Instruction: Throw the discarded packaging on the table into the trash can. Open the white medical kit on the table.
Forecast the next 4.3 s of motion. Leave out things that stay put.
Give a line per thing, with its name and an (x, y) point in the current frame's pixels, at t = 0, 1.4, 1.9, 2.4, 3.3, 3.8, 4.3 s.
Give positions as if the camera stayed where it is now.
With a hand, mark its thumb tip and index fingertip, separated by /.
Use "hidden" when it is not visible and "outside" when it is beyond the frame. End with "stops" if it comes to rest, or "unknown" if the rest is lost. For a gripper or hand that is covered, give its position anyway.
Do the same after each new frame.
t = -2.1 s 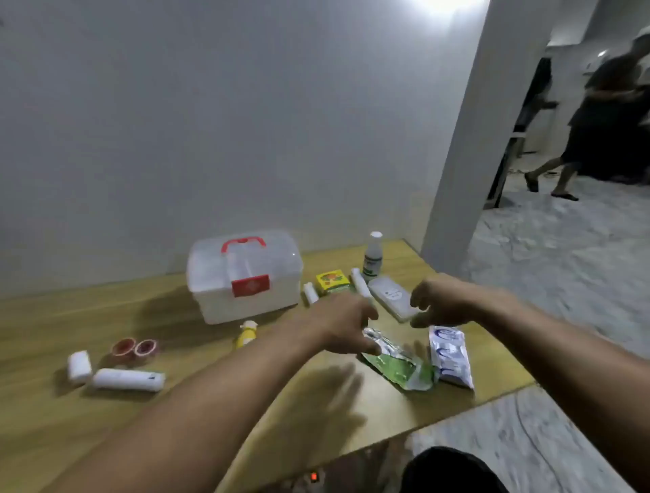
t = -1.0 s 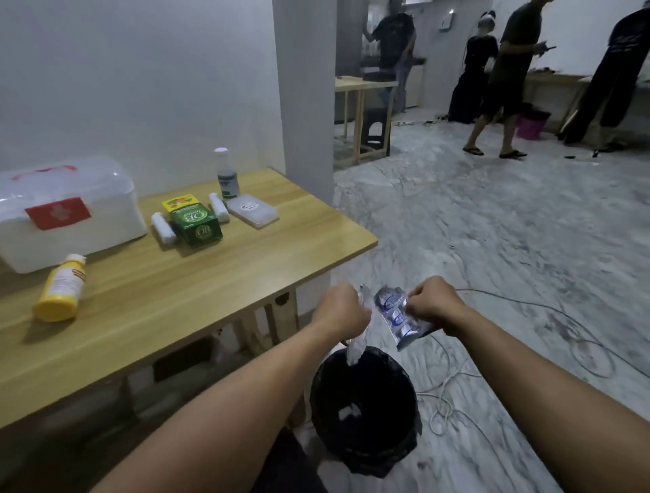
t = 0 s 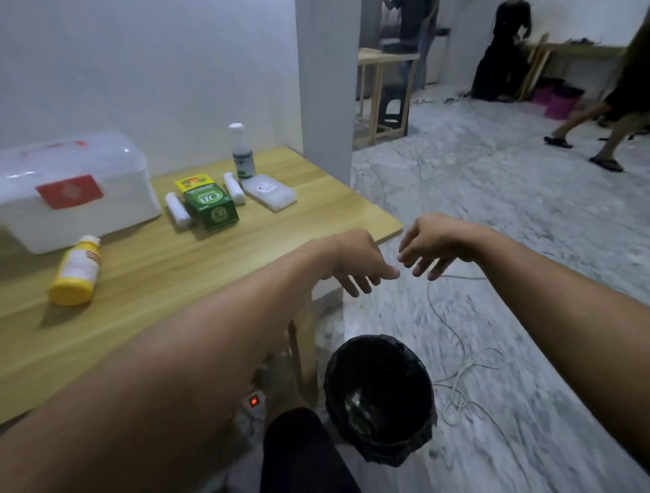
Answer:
left hand: (400, 273)/(383, 275) (42, 174)/(1, 154) (47, 177)/(7, 161) (54, 177)/(10, 167) (56, 177)/(11, 166) (54, 175)/(13, 166) (38, 156)/(14, 163)
right hand: (401, 259)/(402, 259) (113, 206)/(83, 179) (86, 185)/(80, 172) (83, 189)/(73, 174) (85, 190)/(75, 173) (78, 183)/(86, 175) (91, 184)/(92, 171)

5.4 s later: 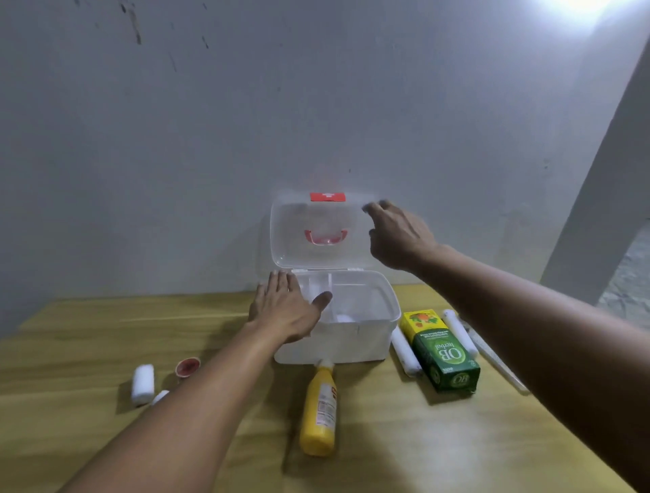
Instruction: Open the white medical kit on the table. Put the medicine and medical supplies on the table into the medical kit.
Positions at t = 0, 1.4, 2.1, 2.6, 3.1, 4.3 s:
green and yellow medicine box: (441, 351) (342, 306) (347, 312) stops
flat translucent white packet: (500, 363) hidden (518, 364) (423, 291) (345, 298) (344, 300)
left hand: (326, 291)/(289, 267) (325, 290)/(322, 268) (326, 291)/(318, 270) (327, 290)/(308, 266) (326, 290)/(310, 265) (328, 291)/(314, 272)
right hand: (380, 231)/(369, 209) (338, 307)/(339, 292) (483, 361)/(501, 348) (424, 309)/(430, 284) (344, 307)/(342, 287) (470, 279)/(465, 276)

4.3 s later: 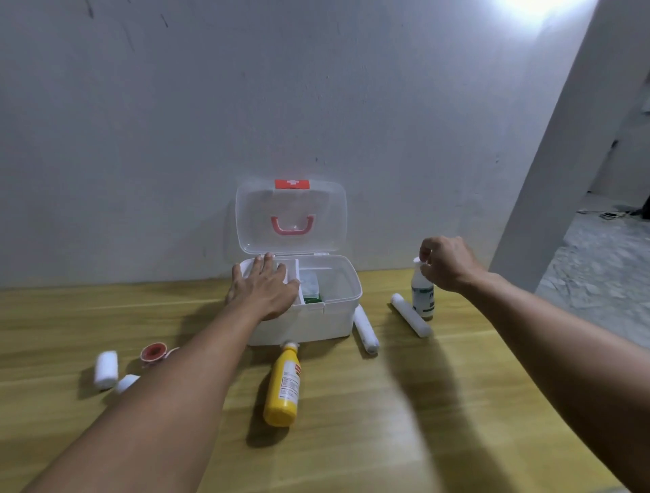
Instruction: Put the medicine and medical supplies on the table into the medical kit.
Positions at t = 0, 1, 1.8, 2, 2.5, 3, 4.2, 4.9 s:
white bottle with green label: (422, 290) (309, 291) (312, 287) (312, 287) (312, 287) (312, 287) (312, 287) hidden
yellow bottle with white cap: (283, 386) (283, 386) (317, 390) (347, 310) (332, 284) (333, 279) (333, 279) hidden
pair of long white gauze rolls: (388, 323) (388, 323) (388, 323) (388, 323) (388, 323) (388, 323) (331, 293) hidden
left hand: (294, 276)/(282, 258) (290, 275)/(280, 258) (275, 287)/(277, 257) (276, 287)/(276, 257) (276, 286)/(276, 257) (275, 288)/(276, 257) (275, 286)/(276, 257) (178, 340)/(180, 314)
right hand: (426, 264)/(421, 261) (301, 278)/(305, 270) (301, 371)/(317, 367) (341, 291)/(355, 293) (332, 279)/(342, 275) (370, 308)/(371, 306) (334, 286)/(335, 280) (306, 296)/(310, 263)

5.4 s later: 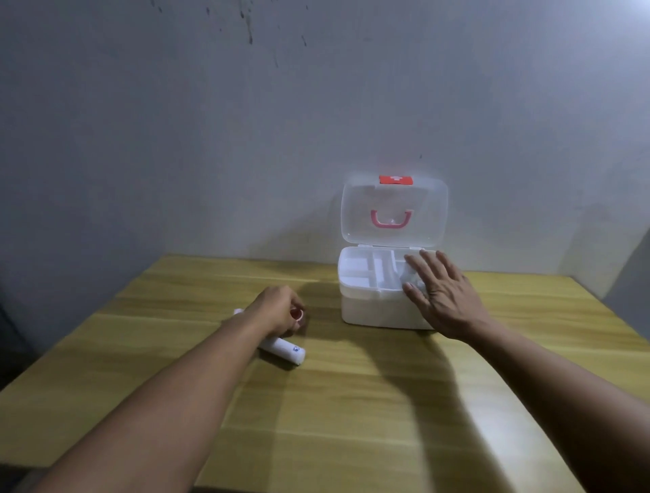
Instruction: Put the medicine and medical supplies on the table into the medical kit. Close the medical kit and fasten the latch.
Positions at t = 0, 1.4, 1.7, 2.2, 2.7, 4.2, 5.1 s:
white medical kit with hinged lid and red latch: (392, 253) (392, 253) (392, 253) (392, 253) (392, 253) (395, 268) (397, 283)
pair of red tape rolls: (295, 315) (357, 279) (357, 279) (357, 279) (357, 279) (357, 279) hidden
long and short white bandage rolls: (277, 348) (277, 348) (281, 354) (287, 328) (381, 251) (381, 265) hidden
left hand: (299, 325)/(303, 305) (326, 284)/(314, 265) (296, 358)/(274, 321) (266, 320)/(285, 316) (361, 255)/(375, 247) (348, 223)/(343, 206) (393, 296)/(383, 253)
right hand: (407, 282)/(409, 255) (406, 284)/(410, 255) (406, 283)/(410, 256) (407, 282)/(411, 256) (408, 281)/(411, 255) (421, 231)/(419, 217) (410, 297)/(418, 256)

